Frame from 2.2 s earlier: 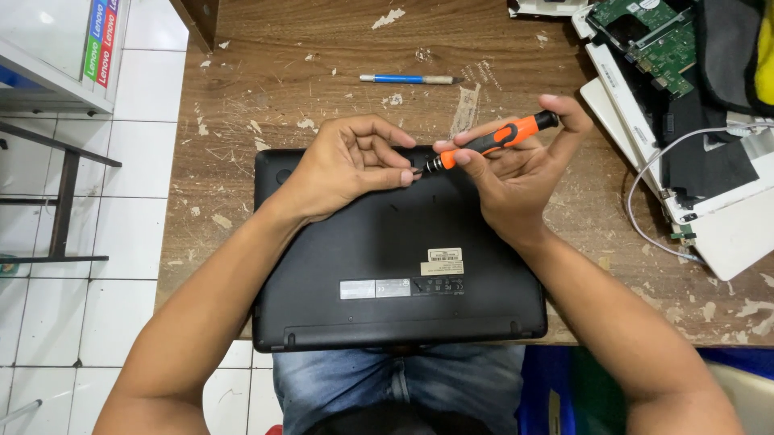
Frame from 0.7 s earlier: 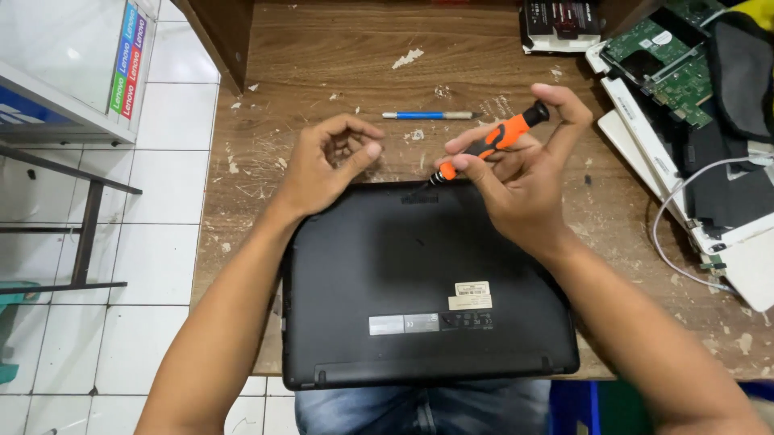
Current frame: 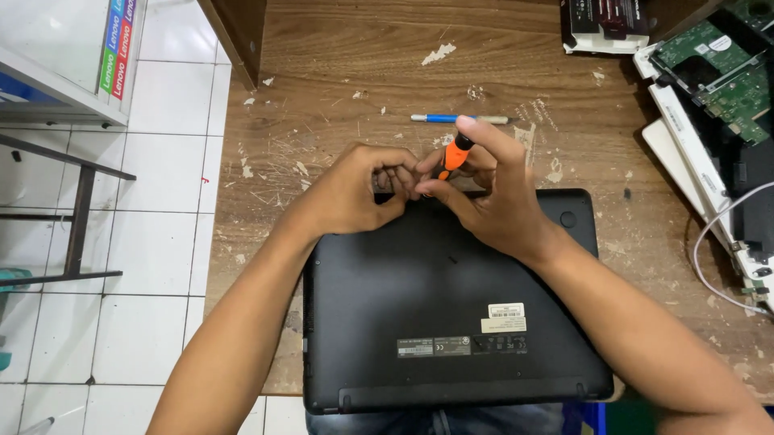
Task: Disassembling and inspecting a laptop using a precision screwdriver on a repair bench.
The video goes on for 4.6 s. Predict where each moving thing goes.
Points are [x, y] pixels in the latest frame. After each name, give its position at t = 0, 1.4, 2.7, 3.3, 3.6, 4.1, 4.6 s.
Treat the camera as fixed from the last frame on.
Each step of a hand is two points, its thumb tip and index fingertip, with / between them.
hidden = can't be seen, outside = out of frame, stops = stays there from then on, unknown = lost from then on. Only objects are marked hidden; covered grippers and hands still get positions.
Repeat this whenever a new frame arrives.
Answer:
orange and black precision screwdriver: [453, 155] [428, 184] [425, 196] [435, 183] [445, 177] [526, 304] [551, 212]
left hand: [411, 198]/[423, 196] [390, 175]/[422, 137] [379, 152]/[413, 161] [377, 153]/[413, 162] [379, 161]/[414, 165] [391, 167]/[418, 175] [497, 308]/[498, 267]
right hand: [422, 189]/[462, 130] [409, 204]/[415, 153] [409, 220]/[417, 171] [407, 217]/[431, 153] [417, 206]/[463, 144] [515, 328]/[530, 260] [544, 211]/[586, 149]

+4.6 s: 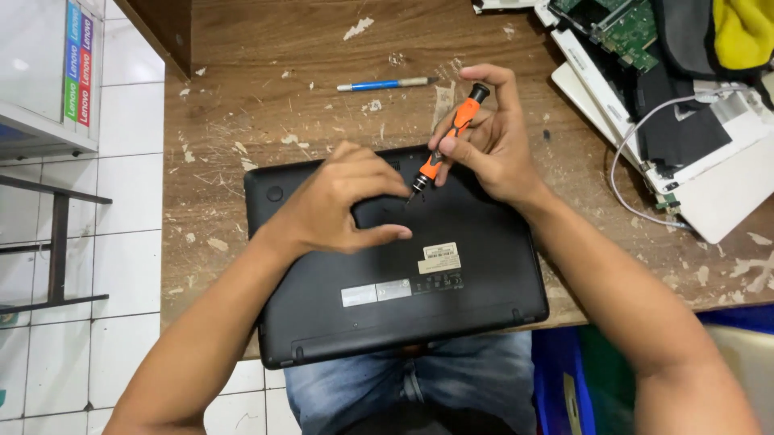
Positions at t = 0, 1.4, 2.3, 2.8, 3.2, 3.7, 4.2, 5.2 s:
orange and black precision screwdriver: [447, 143] [462, 147] [557, 90] [551, 97] [540, 99] [540, 101] [558, 97] [522, 140]
left hand: [411, 237]/[409, 199] [403, 184]/[388, 186] [400, 216]/[395, 207] [397, 195]/[390, 192] [380, 166]/[371, 166] [381, 163]/[382, 158] [386, 168]/[387, 164] [388, 170]/[391, 171]
right hand: [441, 143]/[464, 79] [443, 163]/[506, 95] [529, 112]/[589, 52] [523, 123]/[576, 62] [531, 127]/[560, 70] [516, 129]/[558, 73] [551, 109]/[556, 52] [501, 146]/[511, 144]

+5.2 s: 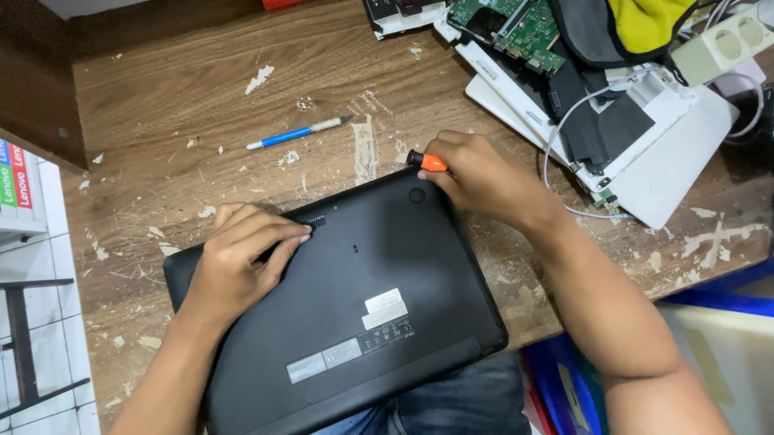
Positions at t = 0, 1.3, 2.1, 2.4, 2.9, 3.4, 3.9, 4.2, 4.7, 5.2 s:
orange and black precision screwdriver: [445, 167] [421, 191] [387, 199] [384, 201] [384, 204] [383, 203] [382, 197] [467, 118] [454, 121] [449, 123]
left hand: [306, 233]/[309, 235] [305, 238]/[304, 236] [312, 246]/[314, 235] [305, 243]/[305, 220] [299, 239]/[307, 229] [303, 244]/[312, 232] [319, 257]/[309, 212] [323, 253]/[314, 214] [321, 257]/[332, 207] [324, 258]/[334, 207]
right hand: [426, 177]/[435, 172] [382, 205]/[372, 186] [397, 202]/[392, 184] [389, 203]/[393, 185] [389, 203]/[393, 187] [389, 202]/[393, 185] [386, 201]/[394, 175] [463, 115]/[521, 77] [447, 135]/[475, 84] [443, 140]/[467, 90]

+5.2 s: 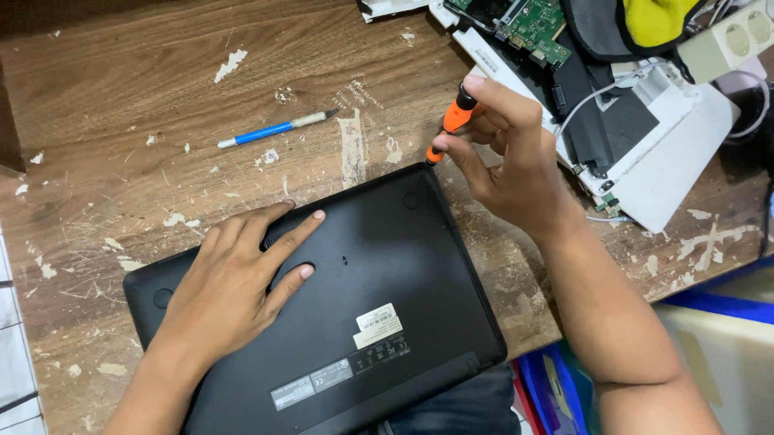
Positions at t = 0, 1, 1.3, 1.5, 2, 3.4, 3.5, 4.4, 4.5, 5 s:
orange and black precision screwdriver: [450, 126] [452, 134] [452, 139] [455, 137] [456, 140] [454, 147] [449, 155] [443, 152] [441, 158] [434, 155]
right hand: [441, 143]/[473, 90] [437, 154]/[467, 108] [437, 161]/[469, 119] [440, 158]/[470, 117] [437, 159]/[467, 121] [415, 172]/[460, 126] [445, 166]/[464, 135] [409, 170]/[453, 115] [419, 159]/[446, 116] [406, 162]/[446, 116]

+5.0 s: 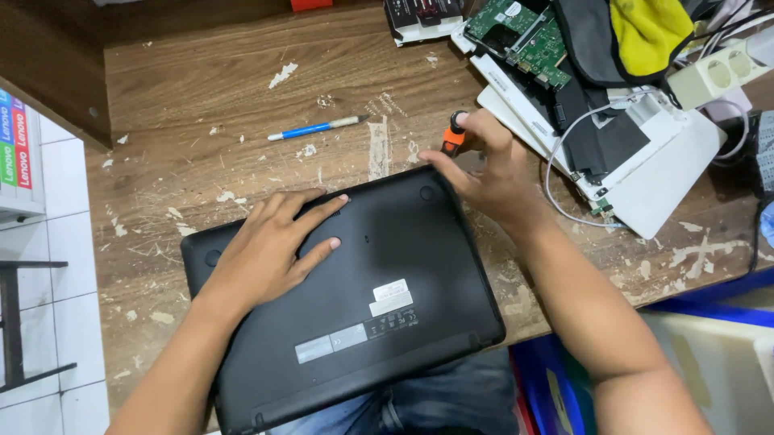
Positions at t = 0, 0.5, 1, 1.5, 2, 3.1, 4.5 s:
black laptop: [346, 290] [348, 298] [339, 284] [238, 258] [259, 311] [272, 321] [278, 288]
orange and black precision screwdriver: [450, 143] [460, 152] [487, 145] stops
left hand: [334, 242]/[343, 204] [213, 272]/[174, 256] [199, 257]/[179, 258] outside/[16, 363] outside outside outside
right hand: [426, 157]/[461, 117] [452, 160]/[450, 138] [423, 220]/[455, 206] [312, 144]/[354, 108] [334, 103]/[338, 67] [371, 95]/[382, 68] [306, 70]/[302, 32]

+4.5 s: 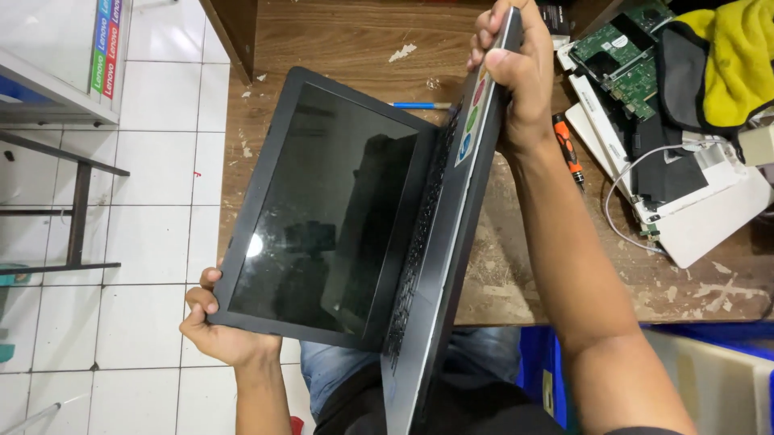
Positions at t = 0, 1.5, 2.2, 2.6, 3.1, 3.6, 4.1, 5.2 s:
black laptop: [393, 224] [400, 238] [378, 254] [373, 260] [372, 255] [376, 247] [377, 240] [376, 235]
orange and black precision screwdriver: [567, 150] [572, 134] [591, 131] [573, 110] [524, 140] [520, 140] [514, 153] [516, 144]
left hand: [203, 305]/[216, 317] [329, 229]/[337, 178] [343, 144]/[406, 140] [386, 156]/[423, 163] [382, 144]/[423, 152] [382, 139]/[425, 157] [399, 127]/[428, 121] [402, 114]/[426, 111]
right hand: [491, 63]/[491, 33] [550, 141]/[558, 144] [579, 148]/[595, 141] [568, 119]/[628, 79] [508, 151]/[527, 120] [507, 144]/[519, 130] [505, 148]/[514, 148] [495, 170]/[536, 143]

